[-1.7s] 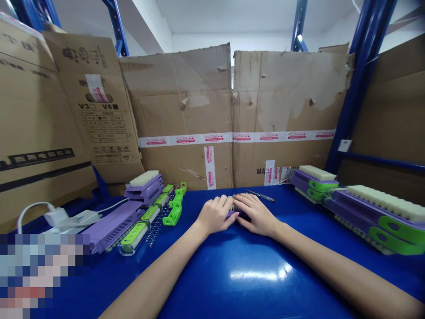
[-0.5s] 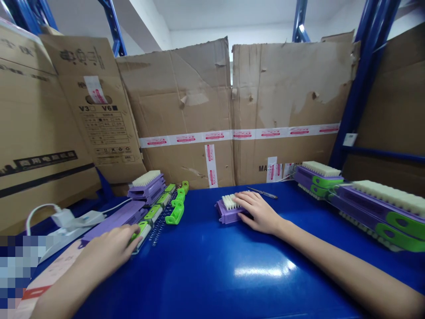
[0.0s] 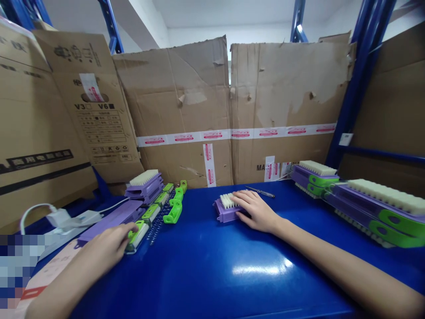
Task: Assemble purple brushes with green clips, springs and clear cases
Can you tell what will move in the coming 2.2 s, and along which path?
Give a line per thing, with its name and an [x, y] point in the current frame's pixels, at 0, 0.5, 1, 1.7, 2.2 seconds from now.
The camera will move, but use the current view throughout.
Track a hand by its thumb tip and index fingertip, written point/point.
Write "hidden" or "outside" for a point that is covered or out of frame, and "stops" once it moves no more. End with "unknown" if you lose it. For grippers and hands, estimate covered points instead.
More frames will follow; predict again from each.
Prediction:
purple brush with white bristles: [230, 207] [230, 207] [230, 207] [230, 207] [234, 195]
flat green clip plate: [135, 229] [135, 229] [136, 227] [137, 225] [204, 218]
left hand: [126, 234]/[137, 232] [130, 231]/[139, 223] unknown
right hand: [238, 212]/[229, 198] [238, 212]/[229, 199] [238, 213]/[229, 198] [238, 213]/[229, 198] [237, 200]/[231, 190]

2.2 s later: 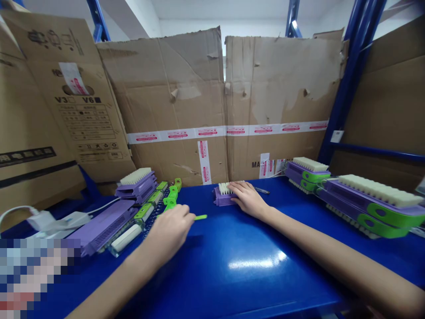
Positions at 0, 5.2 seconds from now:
purple brush with white bristles: [228, 193] [225, 163]
flat green clip plate: [198, 217] [234, 224]

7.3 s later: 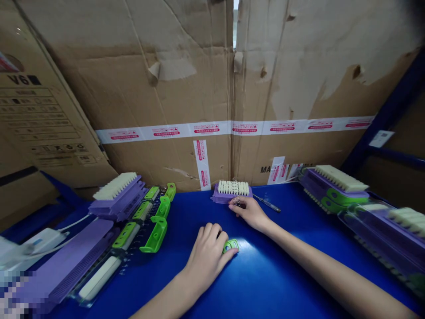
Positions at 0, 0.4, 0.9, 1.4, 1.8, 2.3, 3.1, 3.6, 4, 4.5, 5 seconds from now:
flat green clip plate: [229, 245] [228, 239] [221, 216] [225, 209] stops
metal coil spring: [251, 200] [248, 200] [243, 199] [251, 197] [254, 198] [257, 200] [252, 220] [249, 215] stops
left hand: [236, 248]/[226, 246] [226, 243]/[231, 239] [221, 208]/[223, 209] [232, 214]/[232, 209] [231, 213]/[234, 210] [231, 209]/[230, 212] [225, 209]/[225, 203] [226, 208]/[220, 201] [225, 210]/[223, 200] stops
right hand: [229, 205]/[229, 206] [226, 202]/[229, 202] [230, 197]/[232, 204] [231, 201]/[234, 197] [229, 205]/[231, 204] [231, 203]/[235, 205] [228, 213]/[226, 204] [226, 213]/[226, 207] stops

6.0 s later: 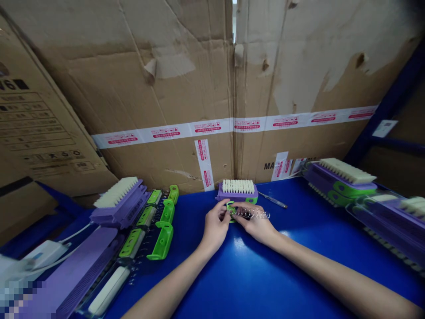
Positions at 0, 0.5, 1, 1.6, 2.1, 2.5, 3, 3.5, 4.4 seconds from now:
flat green clip plate: [230, 212] [230, 213] [230, 211] [232, 212] [234, 215] [234, 216] [231, 210] [233, 215] [211, 205]
metal coil spring: [252, 214] [251, 218] [245, 216] [246, 213] [251, 222] [250, 233] [231, 221] [236, 215] [218, 210]
left hand: [230, 211]/[231, 200] [230, 209]/[230, 201] [230, 212]/[230, 201] [232, 214]/[232, 200] [235, 216]/[235, 203] [235, 215]/[235, 202] [232, 212]/[228, 198] [237, 224]/[234, 202] [221, 209]/[209, 196]
right hand: [234, 214]/[229, 207] [234, 215]/[227, 209] [234, 216]/[227, 209] [234, 213]/[230, 206] [232, 213]/[233, 210] [233, 213]/[230, 210] [233, 216]/[227, 200] [234, 215]/[228, 205] [243, 203]/[242, 187]

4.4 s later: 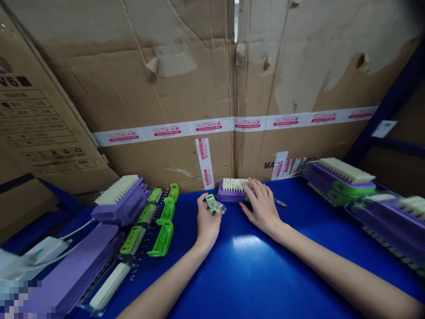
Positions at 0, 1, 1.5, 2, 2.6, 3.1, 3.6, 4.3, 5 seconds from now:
purple brush with white bristles: [238, 190] [242, 196] [252, 199] [256, 199] [252, 201] [253, 201] [253, 200] [246, 206] [246, 206]
flat green clip plate: [211, 204] [194, 198] [208, 206] hidden hidden hidden hidden [219, 212] [222, 210]
metal coil spring: [218, 208] [213, 208] [223, 227] [221, 213] [219, 208] [216, 208] [218, 209] hidden hidden
left hand: [222, 207]/[209, 195] [195, 205]/[190, 190] [205, 210]/[208, 206] [199, 215]/[199, 209] [200, 213]/[200, 207] [197, 212]/[196, 206] [202, 211]/[201, 206] [219, 217]/[220, 207] [219, 218]/[220, 217]
right hand: [243, 202]/[242, 186] [246, 204]/[253, 194] [258, 207]/[266, 196] [261, 206]/[271, 196] [259, 209]/[267, 198] [259, 209]/[267, 198] [259, 209]/[266, 198] [253, 215]/[259, 203] [253, 215]/[259, 202]

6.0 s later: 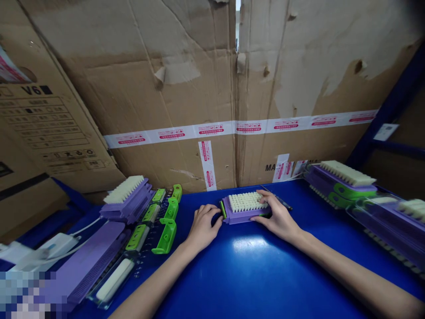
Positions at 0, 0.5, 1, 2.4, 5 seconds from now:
clear case with white bar: [115, 280] [115, 280] [115, 280] [115, 280] [158, 259]
left hand: [220, 217]/[223, 214] [220, 215]/[222, 214] [222, 220]/[227, 218] [220, 219]/[219, 225] [158, 251]/[163, 238]
right hand: [253, 215]/[261, 205] [253, 214]/[262, 205] [252, 217]/[259, 206] [256, 210]/[258, 189] [256, 210]/[255, 189]

